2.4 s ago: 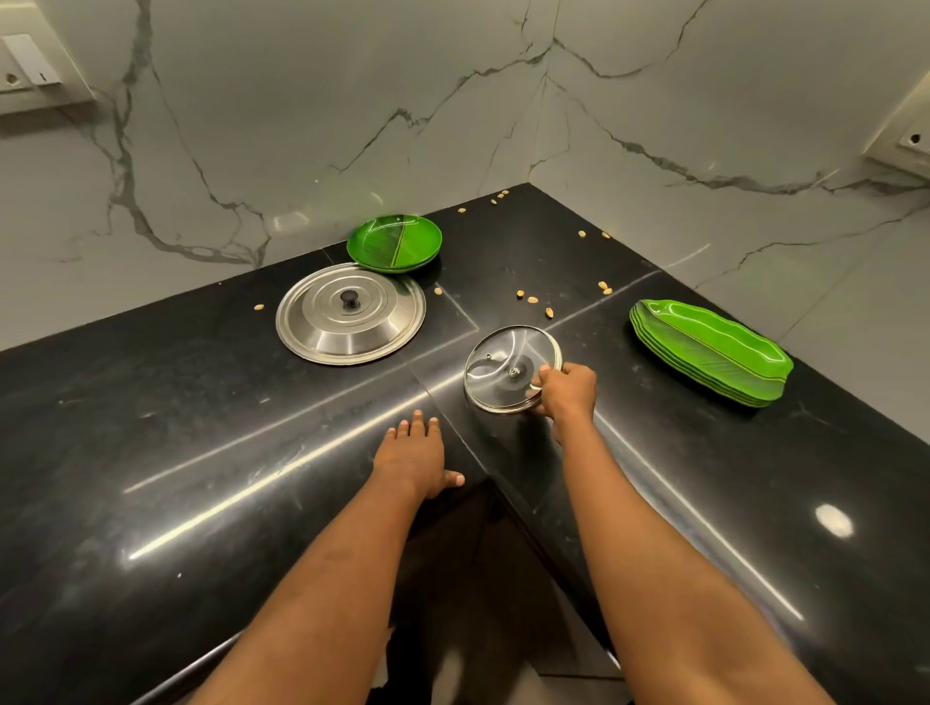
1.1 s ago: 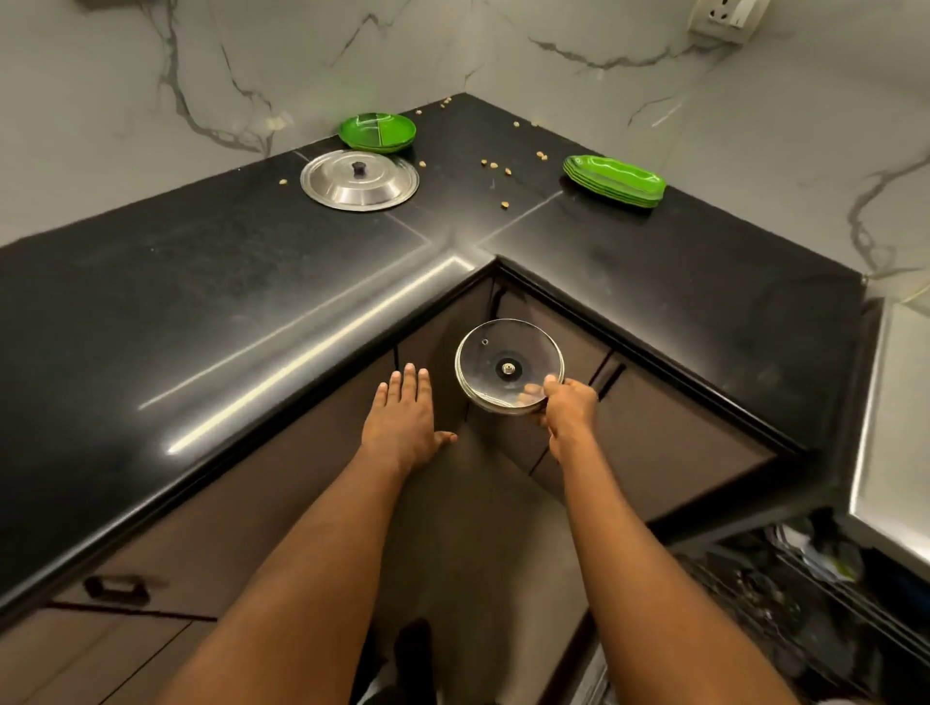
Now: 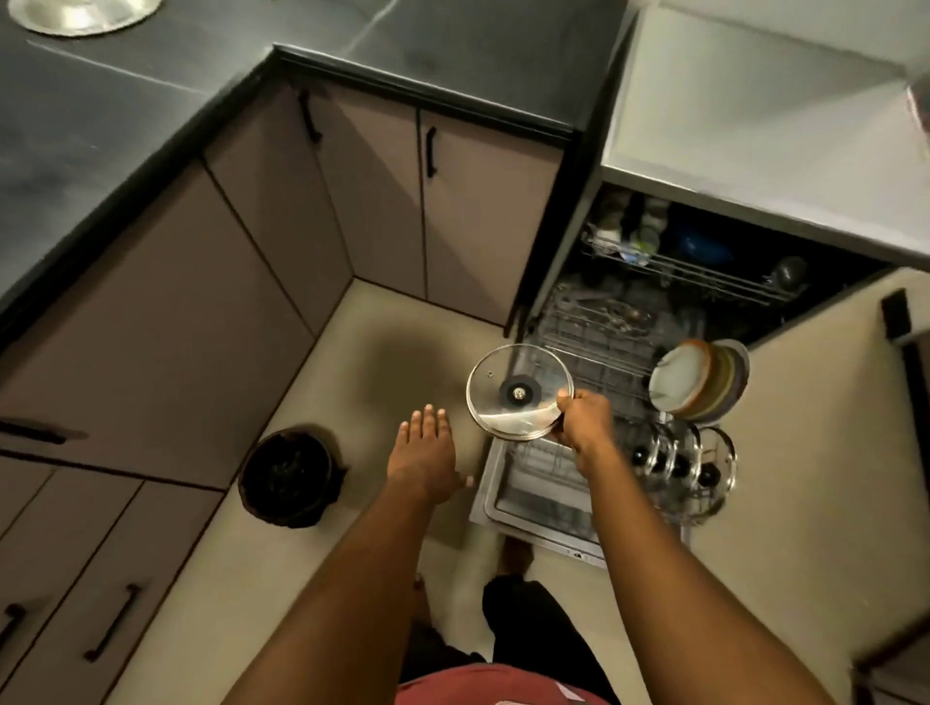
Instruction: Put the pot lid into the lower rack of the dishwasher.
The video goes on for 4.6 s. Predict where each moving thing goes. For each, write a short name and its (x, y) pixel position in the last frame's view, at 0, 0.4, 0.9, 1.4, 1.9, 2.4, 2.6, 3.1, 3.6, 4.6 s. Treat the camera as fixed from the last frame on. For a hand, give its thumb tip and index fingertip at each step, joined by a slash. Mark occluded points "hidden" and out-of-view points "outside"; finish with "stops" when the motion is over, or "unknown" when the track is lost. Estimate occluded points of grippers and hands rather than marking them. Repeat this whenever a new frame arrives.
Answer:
small glass pot lid: (520, 391) (604, 446) (642, 447) (640, 438) (628, 436) (624, 435) (617, 448) (615, 441) (616, 442) (633, 433)
left hand: (477, 471)/(441, 404) (552, 493)/(529, 445) (590, 496)/(596, 459) (600, 515)/(606, 476) (598, 520)/(606, 477) (599, 521)/(605, 475) (599, 522)/(605, 476) (601, 522)/(606, 477) (600, 522)/(605, 478) (578, 455)/(575, 417)
right hand: (564, 401)/(554, 401) (628, 454)/(628, 455) (653, 454)/(659, 454) (648, 442)/(654, 443) (634, 437)/(641, 441) (634, 433)/(637, 430) (625, 444)/(632, 442) (627, 445)/(629, 442) (632, 454)/(628, 450) (616, 461)/(621, 441)

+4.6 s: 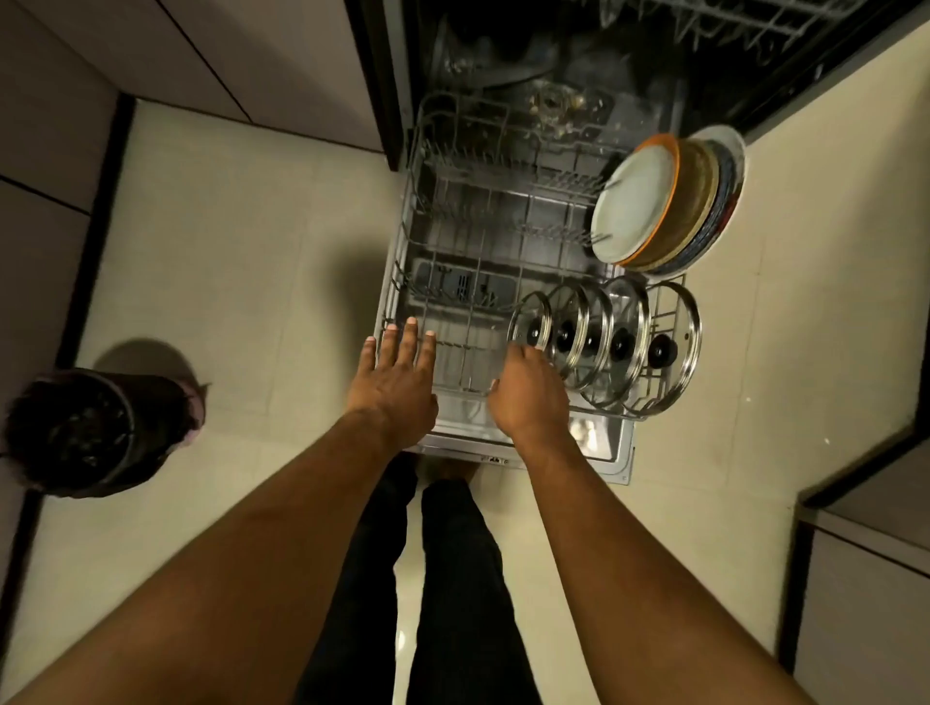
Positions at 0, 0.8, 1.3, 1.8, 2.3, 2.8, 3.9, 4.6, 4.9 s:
left hand: (431, 383)/(424, 318) outside unknown
right hand: (499, 378)/(512, 340) outside unknown

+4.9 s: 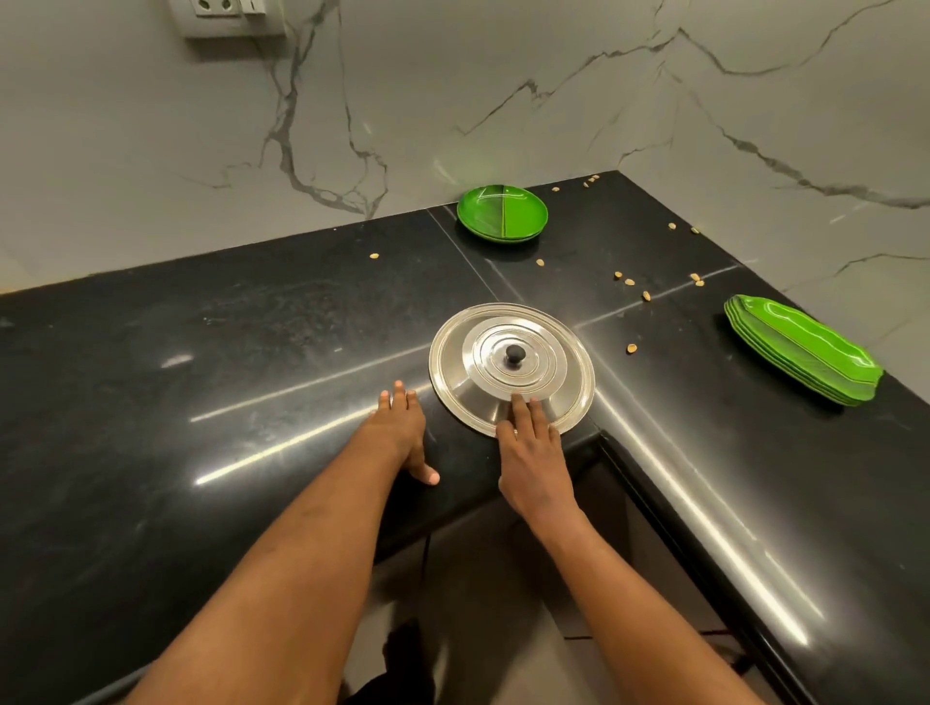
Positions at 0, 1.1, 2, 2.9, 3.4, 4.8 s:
steel pot lid with black knob: (511, 368) (659, 530) outside outside outside outside
left hand: (431, 478)/(405, 384) (504, 623)/(480, 525) outside outside outside outside
right hand: (519, 461)/(508, 428) (730, 663)/(727, 650) outside outside outside outside

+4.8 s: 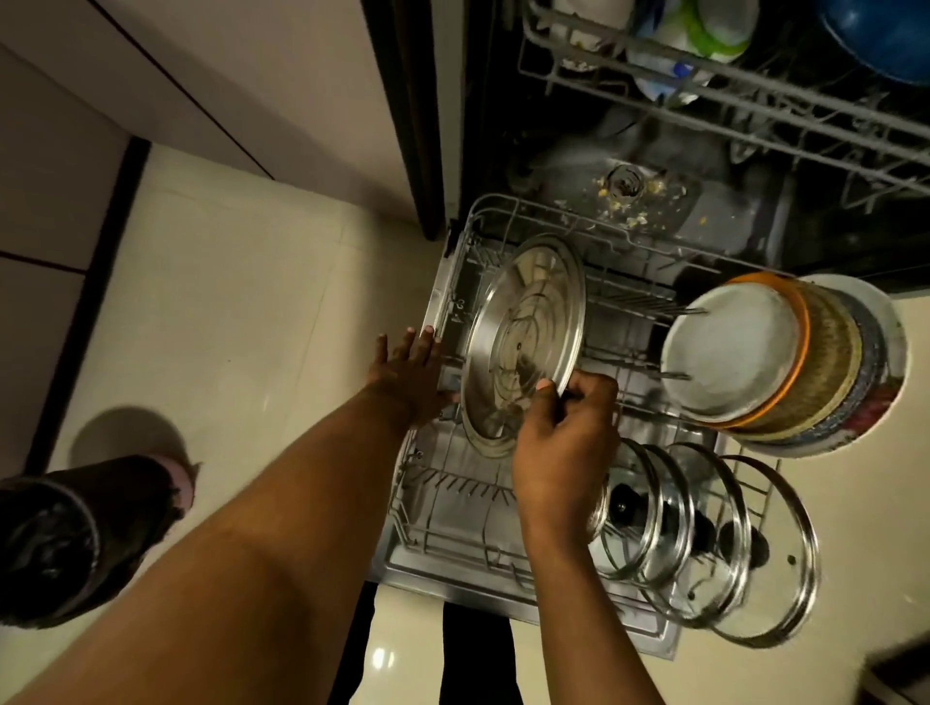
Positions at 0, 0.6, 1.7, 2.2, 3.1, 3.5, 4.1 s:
steel pot lid with black knob: (523, 343) (489, 264) (455, 233) (435, 229) (450, 295) (506, 296) (476, 257)
left hand: (458, 388)/(438, 332) (428, 388)/(438, 337) (429, 399)/(438, 352) unknown
right hand: (549, 382)/(564, 379) (507, 286)/(517, 285) (440, 229)/(456, 209) (411, 238)/(429, 226) (502, 273)/(495, 261) (537, 297)/(552, 273) (490, 257)/(505, 233)

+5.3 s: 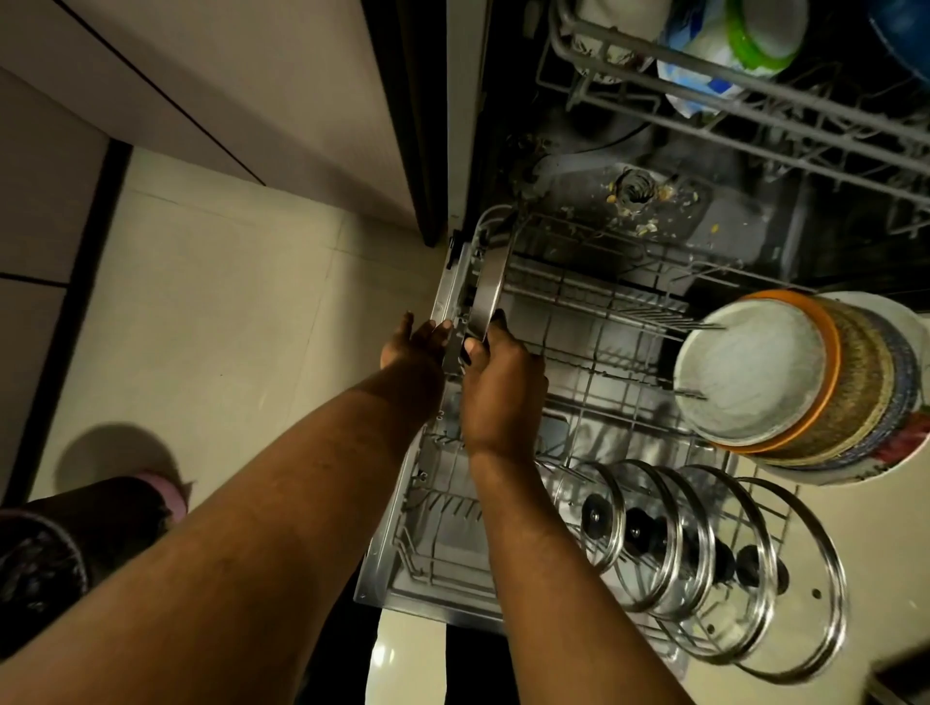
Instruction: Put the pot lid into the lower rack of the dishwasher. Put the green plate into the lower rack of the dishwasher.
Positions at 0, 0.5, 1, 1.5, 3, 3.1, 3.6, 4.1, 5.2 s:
steel pot lid with black knob: (491, 283) (501, 303) (490, 306) stops
left hand: (429, 412)/(450, 344) (430, 413)/(454, 345) (417, 463)/(432, 387) (271, 635)/(264, 489) unknown
right hand: (472, 339)/(486, 312) (477, 392)/(494, 371) (466, 479)/(502, 420) (369, 651)/(420, 536) unknown

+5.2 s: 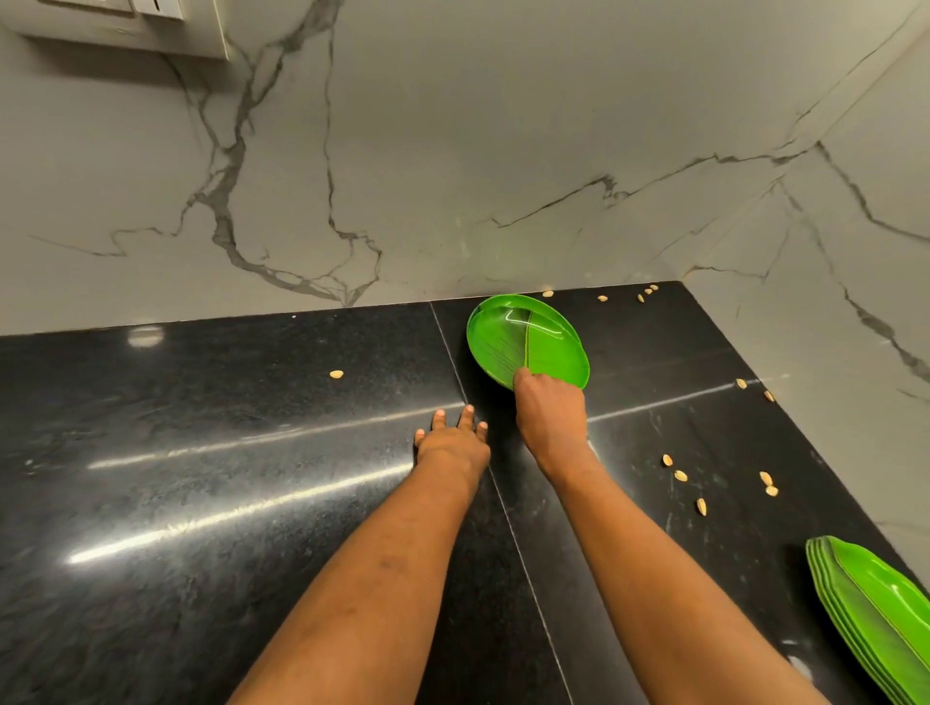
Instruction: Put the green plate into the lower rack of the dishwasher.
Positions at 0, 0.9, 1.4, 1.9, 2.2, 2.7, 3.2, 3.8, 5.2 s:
round green plate: (527, 345) (631, 613) outside outside hidden hidden hidden outside outside
left hand: (454, 471)/(480, 416) (490, 656)/(477, 556) outside outside outside unknown
right hand: (533, 399)/(526, 393) outside outside outside unknown

